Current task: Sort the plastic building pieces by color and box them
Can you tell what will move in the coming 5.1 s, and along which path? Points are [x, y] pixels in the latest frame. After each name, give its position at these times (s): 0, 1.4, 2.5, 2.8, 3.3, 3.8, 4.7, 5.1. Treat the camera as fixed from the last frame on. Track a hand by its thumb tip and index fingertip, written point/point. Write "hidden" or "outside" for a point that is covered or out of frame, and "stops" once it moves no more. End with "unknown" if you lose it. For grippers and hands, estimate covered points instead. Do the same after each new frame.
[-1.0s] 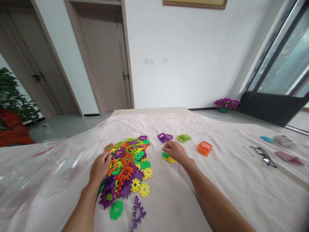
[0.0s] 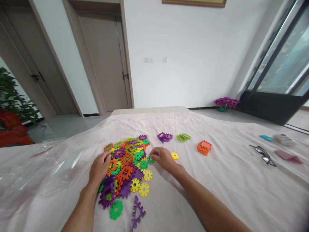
green flower disc: [151, 160] [161, 153] [159, 151] stops
yellow flower disc: [148, 175] [148, 175] [148, 175] [148, 175] [148, 175] [148, 175] [176, 153] hidden
right hand: [152, 157]/[151, 157] [155, 156]/[159, 151] [161, 145]/[162, 146] [165, 149]/[166, 145] [174, 155]/[173, 152] [158, 164]/[157, 159] [176, 149]/[175, 151] [158, 167]/[156, 164]

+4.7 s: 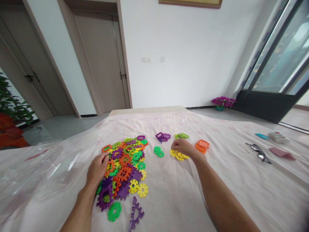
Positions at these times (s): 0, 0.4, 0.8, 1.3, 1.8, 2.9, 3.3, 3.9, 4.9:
yellow flower disc: [143, 175] [143, 175] [144, 172] [167, 154] [174, 155] hidden hidden hidden hidden
green flower disc: [141, 166] [141, 166] [141, 166] [141, 166] [141, 166] [157, 152] [161, 153] [161, 153] hidden
green flower disc: [138, 155] [138, 155] [138, 155] [138, 155] [138, 155] [138, 155] [138, 155] [137, 154] [147, 149]
right hand: [174, 149]/[173, 150] [156, 167]/[154, 164] [142, 183]/[142, 170] [168, 151]/[167, 152] [149, 163]/[146, 160] [159, 150]/[157, 150] [142, 158]/[139, 152] [137, 162]/[137, 159] [151, 152]/[151, 155]

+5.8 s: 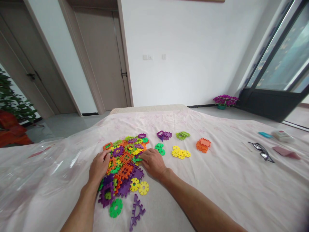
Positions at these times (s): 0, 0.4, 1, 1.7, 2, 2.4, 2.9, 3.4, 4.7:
green flower disc: [138, 159] [157, 149] [160, 146] hidden hidden hidden hidden hidden hidden
purple lattice square: [141, 157] [141, 157] [139, 157] [151, 147] [160, 135] stops
purple toothed piece: [138, 173] [138, 173] [138, 173] [138, 173] [138, 173] [138, 173] [137, 172] [157, 145] [153, 139]
orange toothed piece: hidden hidden hidden [144, 148] [144, 148] [144, 148] [144, 148] [151, 141] [151, 132]
right hand: [141, 161]/[140, 161] [157, 147]/[157, 148] [141, 160]/[142, 161] [156, 144]/[155, 144] [163, 142]/[163, 136] [147, 158]/[144, 156] [141, 171]/[143, 168] [158, 141]/[159, 142] [155, 134]/[156, 133]

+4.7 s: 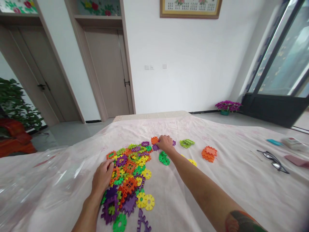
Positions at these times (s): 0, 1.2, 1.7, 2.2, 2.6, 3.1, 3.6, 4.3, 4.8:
purple toothed piece: [156, 147] [156, 147] [156, 147] [156, 147] [156, 148] [167, 141] hidden hidden hidden
orange toothed piece: [154, 140] [194, 145] [210, 148] [213, 147] stops
solid purple square: [129, 204] [129, 204] [129, 204] [129, 204] [129, 204] [129, 204] [129, 204] [134, 184] [146, 172]
right hand: [158, 143]/[160, 141] [188, 147]/[189, 139] [208, 150]/[207, 142] [188, 144]/[182, 140] [158, 149]/[154, 144] [170, 155]/[168, 148] [184, 152]/[182, 153] [137, 208]/[131, 198] [153, 178]/[153, 172]

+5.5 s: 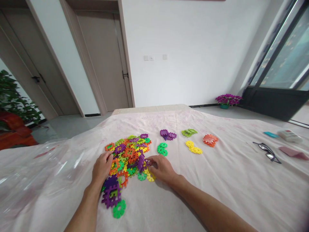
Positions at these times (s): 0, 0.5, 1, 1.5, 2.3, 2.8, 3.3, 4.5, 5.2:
yellow flower disc: [151, 177] [151, 177] [151, 177] [151, 177] [151, 177] [153, 176] [171, 148] [190, 145] hidden
solid purple square: [142, 162] [145, 157] [167, 135] [167, 135] hidden hidden hidden hidden hidden
yellow flower disc: hidden hidden [155, 164] [154, 164] [190, 144] [190, 145] hidden hidden hidden
right hand: [150, 167]/[146, 161] [150, 159]/[148, 155] [172, 139]/[173, 135] [154, 167]/[153, 162] [190, 138]/[189, 139] [150, 183]/[150, 171] [170, 145]/[169, 146] [148, 169]/[144, 163] [147, 173]/[143, 171]

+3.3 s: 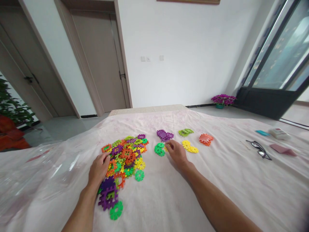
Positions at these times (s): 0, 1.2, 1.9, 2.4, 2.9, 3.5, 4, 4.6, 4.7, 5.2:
yellow flower disc: [167, 148] [186, 144] hidden hidden hidden hidden hidden hidden hidden hidden
yellow flower disc: [140, 164] [140, 164] [140, 163] [145, 167] [153, 161] [162, 154] stops
green flower disc: [116, 210] [116, 210] [116, 210] [116, 210] [116, 210] [119, 192] [125, 184] stops
purple square frame: [109, 197] [109, 197] [109, 197] [109, 197] [109, 197] [120, 180] [132, 166] [130, 173] stops
dark violet square: [108, 184] [108, 184] [108, 184] [108, 184] [108, 184] [111, 177] [114, 182] stops
orange lattice square: hidden hidden hidden hidden hidden hidden hidden [131, 153] [131, 153] [153, 140]
right hand: [167, 145]/[166, 146] [145, 169]/[142, 164] [144, 173]/[140, 171] [143, 172]/[142, 165] [155, 152]/[151, 148] [121, 198]/[117, 194] [144, 160]/[137, 160] [139, 154]/[138, 153] [142, 151]/[141, 152] [158, 138]/[156, 142]

